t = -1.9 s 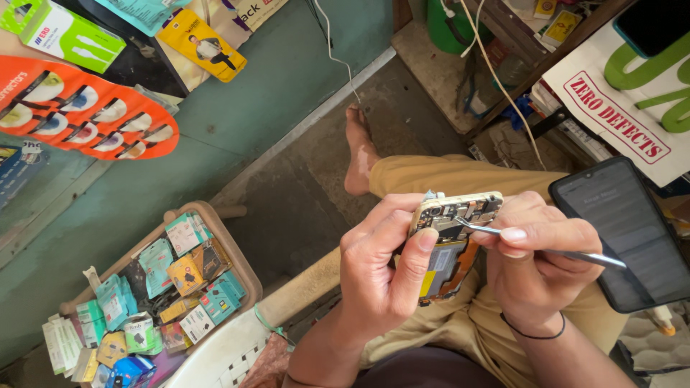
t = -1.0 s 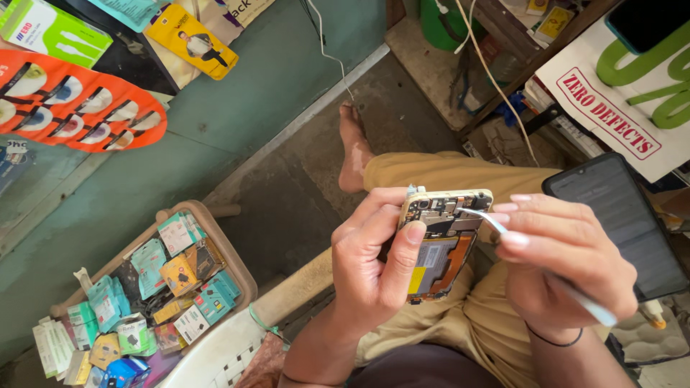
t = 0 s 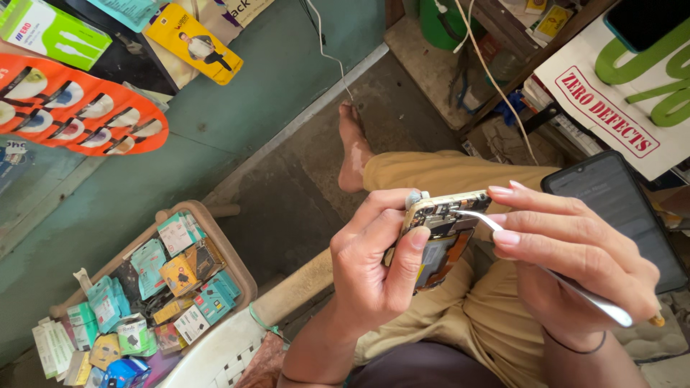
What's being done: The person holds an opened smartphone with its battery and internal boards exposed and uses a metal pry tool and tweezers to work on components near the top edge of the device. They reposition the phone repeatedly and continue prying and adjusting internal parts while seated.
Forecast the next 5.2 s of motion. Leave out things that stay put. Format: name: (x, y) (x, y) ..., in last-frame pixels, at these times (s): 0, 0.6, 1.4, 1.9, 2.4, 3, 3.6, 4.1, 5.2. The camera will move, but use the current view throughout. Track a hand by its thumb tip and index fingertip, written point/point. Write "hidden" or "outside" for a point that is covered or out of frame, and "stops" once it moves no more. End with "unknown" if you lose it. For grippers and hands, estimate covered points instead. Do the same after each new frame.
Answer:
curved metal tweezers: (544, 265) (564, 245) (563, 230) (553, 232) (560, 241) (546, 231) (547, 236) (550, 240) (537, 259)
right hand: (501, 221)/(510, 223) (510, 217)/(517, 210) (520, 218)/(520, 212) (514, 219)/(515, 218) (520, 217)/(521, 214) (515, 226)/(511, 224) (514, 229)/(515, 223) (520, 228)/(514, 232) (476, 237)/(492, 243)

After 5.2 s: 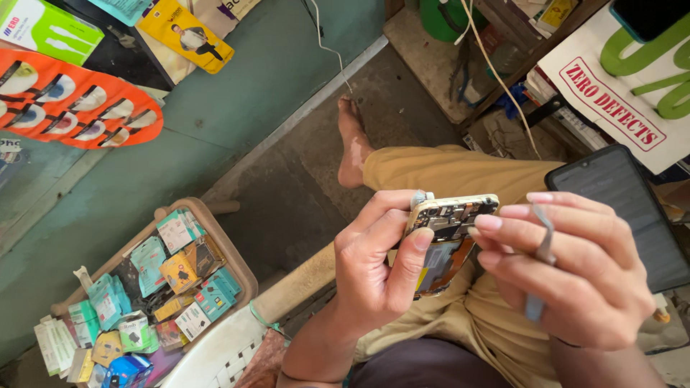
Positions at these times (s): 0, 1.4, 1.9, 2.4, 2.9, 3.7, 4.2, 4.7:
opened smartphone with exposed battery: (445, 244) (447, 237) (444, 241) (445, 225) (451, 227) (457, 243) stops
curved metal tweezers: (542, 259) (520, 257) (533, 253) (498, 267) (516, 257) (550, 248) (552, 243) (537, 244)
left hand: (427, 227)/(430, 222) (435, 231)/(434, 213) (427, 228)/(429, 218) (431, 228)/(428, 212) (435, 229)/(436, 215) (439, 233)/(439, 224) (434, 231)/(436, 221) (444, 234)/(443, 225)
right hand: (479, 236)/(496, 243) (469, 224)/(488, 243) (475, 214)/(500, 238) (476, 230)/(487, 250) (471, 220)/(492, 233) (468, 232)/(518, 245) (466, 227)/(515, 236) (480, 221)/(505, 247)

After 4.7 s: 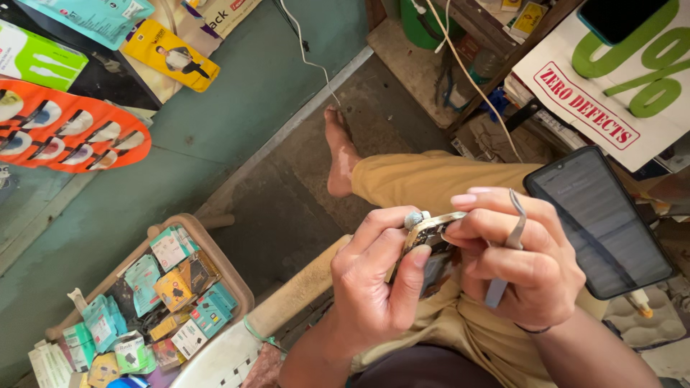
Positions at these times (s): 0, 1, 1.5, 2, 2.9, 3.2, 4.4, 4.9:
opened smartphone with exposed battery: (433, 252) (426, 258) (422, 256) (418, 251) (419, 250) (419, 249) (420, 254) (421, 257)
curved metal tweezers: (510, 248) (530, 200) (554, 214) (533, 249) (554, 257) (555, 266) (520, 249) (518, 237)
left hand: (421, 243)/(421, 233) (404, 231)/(414, 228) (397, 229)/(412, 222) (395, 226)/(407, 218) (395, 227)/(407, 219) (396, 228)/(407, 220) (397, 235)/(407, 229) (402, 238)/(409, 232)
right hand: (457, 228)/(479, 252) (476, 201)/(513, 215) (487, 204)/(539, 221) (480, 240)/(515, 258) (484, 260)/(534, 266) (490, 254)/(538, 274) (473, 250)/(489, 236) (476, 245)/(486, 233)

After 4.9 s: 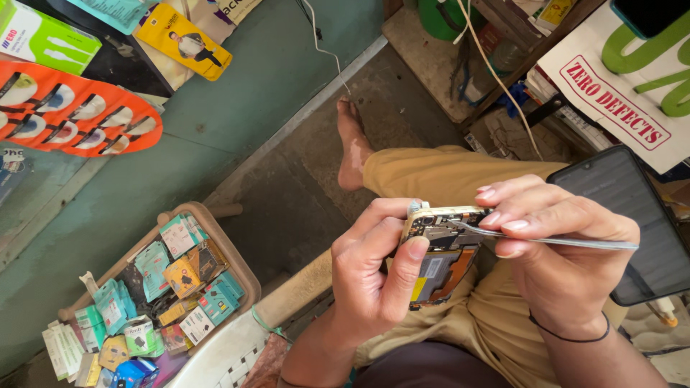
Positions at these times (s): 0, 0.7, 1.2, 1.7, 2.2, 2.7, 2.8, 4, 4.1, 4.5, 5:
curved metal tweezers: (546, 240) (548, 229) (553, 226) (550, 229) (546, 230) (551, 234) stops
right hand: (500, 247)/(510, 235) (500, 236)/(510, 232) (507, 231)/(516, 225) (505, 234)/(511, 228) (495, 236)/(506, 230) (506, 241)/(516, 233) (508, 242)/(517, 233) (509, 242)/(515, 236) (508, 242)/(514, 237) (503, 243)/(514, 237) (501, 241)/(512, 236)

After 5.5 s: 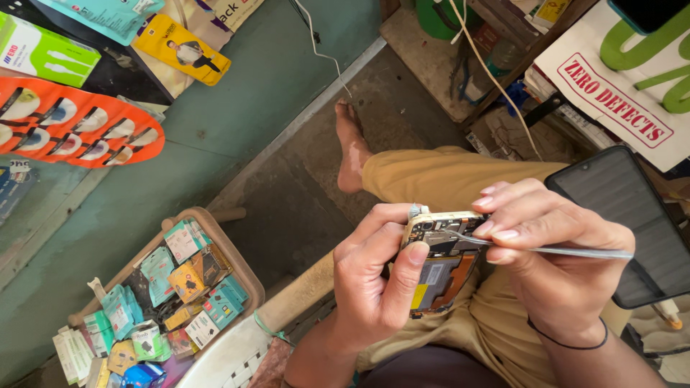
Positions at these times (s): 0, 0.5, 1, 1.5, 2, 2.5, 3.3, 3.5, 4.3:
curved metal tweezers: (541, 249) (534, 255) (531, 268) (530, 272) (526, 284) (515, 293) (519, 292) (521, 291) (525, 292)
right hand: (493, 252)/(503, 244) (485, 256)/(500, 241) (478, 269)/(498, 250) (483, 275)/(498, 255) (481, 282)/(496, 262) (471, 283)/(484, 264) (473, 283)/(489, 264) (474, 281)/(489, 262) (480, 288)/(494, 265)

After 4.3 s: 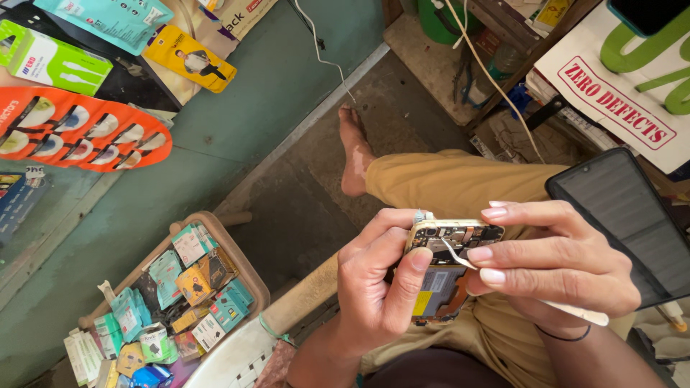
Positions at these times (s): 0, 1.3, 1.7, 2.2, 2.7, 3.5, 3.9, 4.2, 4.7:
curved metal tweezers: (522, 292) (526, 296) (526, 296) (529, 299) (556, 303) (531, 298) (522, 307) (522, 312) (543, 292)
left hand: (424, 247)/(434, 240) (425, 251)/(430, 245) (425, 250)/(430, 245) (426, 253)/(431, 248) (413, 230)/(429, 225) (424, 235)/(439, 228) (424, 238)/(431, 232) (425, 243)/(429, 237) (423, 239)/(436, 234)
right hand: (478, 288)/(491, 265) (478, 292)/(495, 269) (478, 293)/(495, 268) (482, 296)/(499, 272) (536, 307)/(544, 288) (505, 277)/(528, 270) (504, 284)/(510, 274) (501, 289)/(509, 278) (513, 267)/(528, 259)

